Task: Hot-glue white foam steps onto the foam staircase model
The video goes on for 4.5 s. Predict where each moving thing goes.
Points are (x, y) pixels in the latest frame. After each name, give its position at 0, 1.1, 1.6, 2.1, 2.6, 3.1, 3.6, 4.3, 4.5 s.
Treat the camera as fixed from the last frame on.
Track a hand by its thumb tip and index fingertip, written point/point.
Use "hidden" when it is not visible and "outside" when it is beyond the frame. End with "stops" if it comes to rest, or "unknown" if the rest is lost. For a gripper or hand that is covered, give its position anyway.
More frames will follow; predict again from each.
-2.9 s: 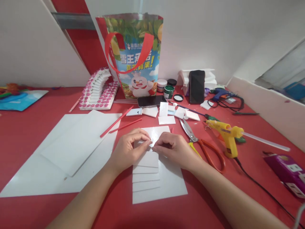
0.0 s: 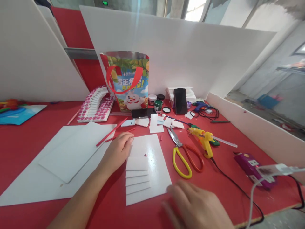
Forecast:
white foam staircase model on base board: (146, 168) (135, 173) (141, 164) stops

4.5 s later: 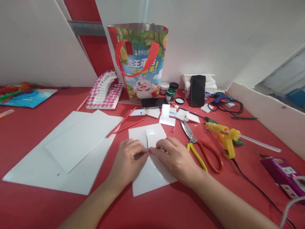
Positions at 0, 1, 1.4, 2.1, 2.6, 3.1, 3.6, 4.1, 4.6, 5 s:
white foam staircase model on base board: (152, 162) (152, 162) (152, 162) (155, 155) (154, 157) stops
left hand: (148, 150)/(149, 158) (146, 152)/(145, 158) (150, 188)/(140, 156) (143, 189)/(141, 158) (124, 127)/(125, 130) (131, 132)/(135, 131) (134, 133)/(136, 134) (133, 133)/(136, 134) (133, 133)/(136, 134) (136, 127)/(137, 127)
right hand: (157, 152)/(151, 150) (161, 150)/(153, 147) (176, 136)/(169, 135) (172, 138)/(167, 137) (184, 135)/(188, 148) (183, 139)/(182, 147) (185, 123)/(182, 119) (161, 108)/(170, 103) (140, 117)/(140, 110) (143, 120)/(147, 115)

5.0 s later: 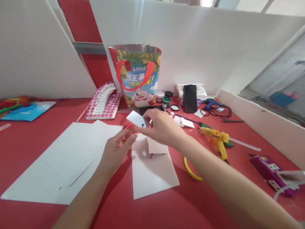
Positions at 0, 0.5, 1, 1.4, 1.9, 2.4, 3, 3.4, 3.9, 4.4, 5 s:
white foam step with black mark: (136, 120) (130, 136) (134, 134) (137, 136) (143, 139) (143, 142) (143, 143) (143, 143) (143, 142) (141, 139) (137, 136)
yellow hot glue gun: (217, 138) (217, 138) (204, 127) (186, 110) (177, 139) (177, 141) (176, 140) (176, 141) (174, 142) (172, 145) (168, 148)
left hand: (136, 136)/(137, 135) (130, 135)/(136, 131) (129, 130)/(141, 131) (134, 133)/(142, 134) (139, 137)/(147, 140) (142, 141)/(150, 146) (142, 142)/(150, 146) (141, 142)/(149, 146) (141, 140)/(148, 144) (139, 138)/(145, 142) (135, 137)/(142, 132)
right hand: (143, 128)/(146, 123) (208, 155)/(213, 157) unknown

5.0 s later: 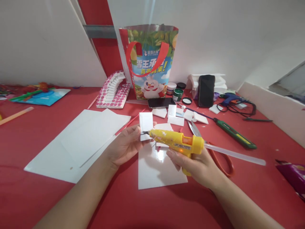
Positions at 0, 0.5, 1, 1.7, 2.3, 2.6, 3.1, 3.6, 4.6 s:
white foam step with black mark: (146, 125) (144, 123) (141, 122) (151, 132) (151, 134) (150, 132) (149, 131) (146, 127) (144, 125)
yellow hot glue gun: (179, 142) (177, 144) (179, 145) (191, 138) (191, 138) (189, 138) (186, 140) (183, 141) (180, 144)
left hand: (144, 126)/(150, 123) (141, 124)/(147, 124) (138, 121)/(145, 118) (147, 133)/(156, 136) (148, 134)/(156, 136) (147, 133)/(155, 134) (145, 132)/(153, 131) (143, 128)/(150, 123) (140, 125)/(148, 124)
right hand: (167, 151)/(174, 163) (166, 155)/(175, 166) (167, 155)/(171, 164) (177, 144)/(178, 156) (176, 144)/(181, 158) (175, 146)/(178, 159) (173, 148)/(176, 160) (170, 150)/(177, 164) (168, 153)/(178, 167)

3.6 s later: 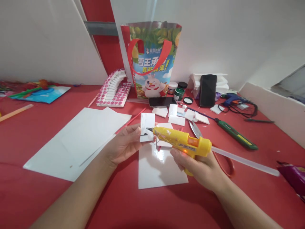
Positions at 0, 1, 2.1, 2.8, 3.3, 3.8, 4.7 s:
white foam step with black mark: (147, 127) (144, 124) (142, 122) (135, 117) (142, 121) (149, 125) (162, 135)
yellow hot glue gun: (184, 142) (180, 145) (178, 147) (202, 128) (240, 139) stops
left hand: (143, 128)/(151, 123) (141, 125)/(149, 124) (138, 122)/(145, 119) (133, 116)/(138, 112) (139, 121)/(145, 117) (143, 125)/(152, 124) (158, 142)/(162, 128)
right hand: (171, 151)/(178, 165) (169, 154)/(178, 168) (167, 156)/(176, 170) (188, 135)/(187, 146) (226, 139)/(229, 148) unknown

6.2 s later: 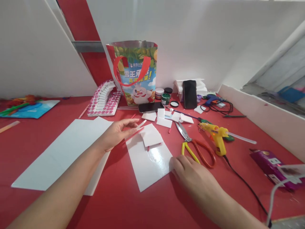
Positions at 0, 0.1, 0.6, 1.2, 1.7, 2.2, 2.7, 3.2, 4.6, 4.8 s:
white foam staircase model on base board: (150, 155) (149, 156) (151, 159) (152, 153) (146, 149) (144, 150) (154, 150) stops
white foam step with black mark: (140, 126) (138, 128) (124, 145) (127, 156) (112, 133) (119, 128) (124, 156) (120, 132) (149, 136) (147, 139)
short red straw: (130, 136) (130, 136) (130, 136) (130, 136) (126, 170) (129, 142) (131, 123) (141, 120) stops
left hand: (138, 129)/(139, 120) (136, 131)/(137, 123) (121, 149)/(124, 139) (120, 162)/(126, 152) (107, 136)/(109, 130) (117, 129)/(119, 127) (121, 156)/(128, 150) (116, 132)/(119, 132) (132, 136)/(130, 143) (135, 136)/(129, 150)
right hand: (187, 173)/(176, 172) (188, 171)/(176, 169) (177, 146)/(173, 149) (175, 146)/(173, 147) (144, 170)/(147, 171) (167, 128)/(167, 130) (142, 123)/(142, 121) (156, 126)/(157, 124) (158, 141)/(157, 135) (156, 144)/(154, 137)

